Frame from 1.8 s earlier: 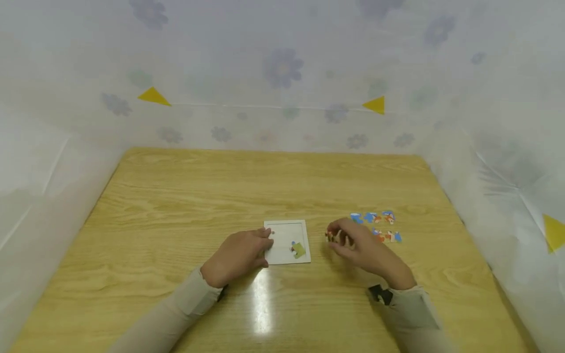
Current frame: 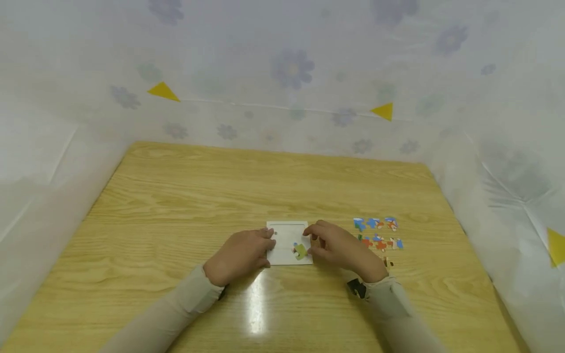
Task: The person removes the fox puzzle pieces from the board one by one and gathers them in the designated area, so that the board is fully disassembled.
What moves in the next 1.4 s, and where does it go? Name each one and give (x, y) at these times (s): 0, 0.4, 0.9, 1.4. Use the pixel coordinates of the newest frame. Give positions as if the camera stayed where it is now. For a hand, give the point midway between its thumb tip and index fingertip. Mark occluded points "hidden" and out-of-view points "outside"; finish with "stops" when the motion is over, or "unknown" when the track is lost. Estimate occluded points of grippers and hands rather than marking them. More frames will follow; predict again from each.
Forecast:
left hand: (272, 260) (277, 257) (295, 248) (295, 247)
right hand: (309, 244) (299, 250) (301, 251) (303, 252)

